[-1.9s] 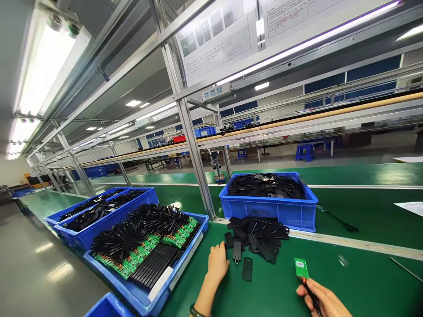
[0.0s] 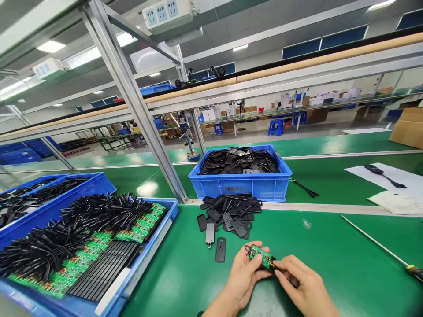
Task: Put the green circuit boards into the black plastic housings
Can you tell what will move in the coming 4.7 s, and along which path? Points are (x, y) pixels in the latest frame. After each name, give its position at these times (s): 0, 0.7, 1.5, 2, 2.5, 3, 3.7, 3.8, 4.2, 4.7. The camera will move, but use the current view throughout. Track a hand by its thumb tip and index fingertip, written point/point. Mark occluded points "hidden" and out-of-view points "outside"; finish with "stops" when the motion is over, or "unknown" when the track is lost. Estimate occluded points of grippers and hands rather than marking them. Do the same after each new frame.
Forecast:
green circuit board with black cables: (261, 257) (259, 258) (259, 260) (257, 258) (265, 269) (266, 268) (257, 254) (255, 252) (257, 253) hidden
black housing base with loop: (259, 260) (258, 260) (259, 262) (257, 260) (265, 270) (264, 270) (257, 253) (255, 251) (257, 253) (267, 265)
black housing cover: hidden hidden hidden hidden hidden (247, 225) (239, 223) (237, 224) (272, 233) (267, 266)
left hand: (263, 255)/(260, 245) (259, 250)/(254, 245) (257, 251)/(253, 247) (259, 249)/(255, 247) (271, 275)/(277, 271) (270, 277)/(276, 274) (270, 267)/(267, 253) (268, 263)/(266, 252) (272, 269)/(266, 253) (286, 290)/(279, 266)
right hand: (276, 271)/(271, 267) (269, 274)/(275, 283) (270, 269)/(275, 287) (265, 272)/(277, 291) (273, 269)/(266, 267) (272, 266)/(273, 275) (240, 229)/(239, 222) (236, 232)/(235, 219) (273, 227)/(273, 221) (272, 256)/(273, 248)

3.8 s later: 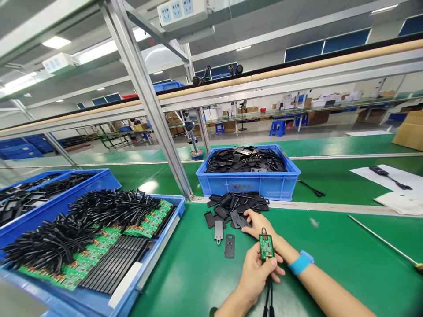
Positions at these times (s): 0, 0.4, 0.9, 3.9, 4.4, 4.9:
black housing base with loop: (266, 247) (268, 248) (278, 259) hidden hidden hidden
black housing cover: (246, 221) (284, 228) (280, 260) hidden hidden hidden
left hand: (280, 258)/(276, 248) (285, 263)/(276, 249) (300, 283)/(290, 261) unknown
right hand: (244, 229)/(243, 217) (284, 223)/(282, 219) (284, 252)/(283, 244) unknown

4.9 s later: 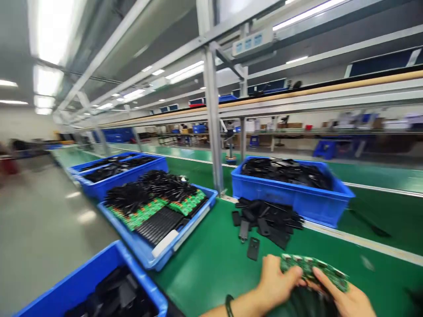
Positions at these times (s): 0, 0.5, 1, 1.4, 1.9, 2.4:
strip of green circuit boards with cables: (313, 270) (315, 275) (321, 275) (322, 278) (324, 278) (304, 272)
left hand: (309, 274)/(305, 278) (314, 278)/(309, 282) (303, 265)/(300, 268) (312, 279)/(305, 279) (306, 278)/(308, 285) (318, 306)/(292, 260)
right hand: (315, 266)/(314, 266) (308, 273)/(306, 276) (316, 267)/(311, 270) (308, 275)/(307, 274) (309, 269)/(308, 266) (306, 280)/(296, 269)

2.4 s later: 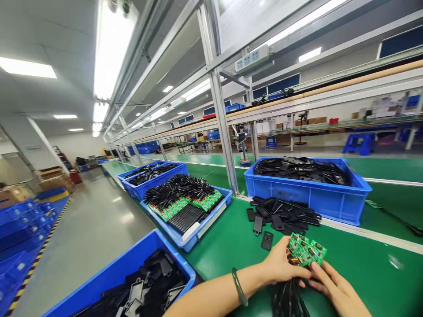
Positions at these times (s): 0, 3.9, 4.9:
strip of green circuit boards with cables: (305, 251) (223, 223) (223, 223)
left hand: (321, 282)/(302, 248) outside (312, 250)/(309, 252)
right hand: (313, 263)/(307, 258) (332, 264)/(313, 276) (331, 251)/(330, 267)

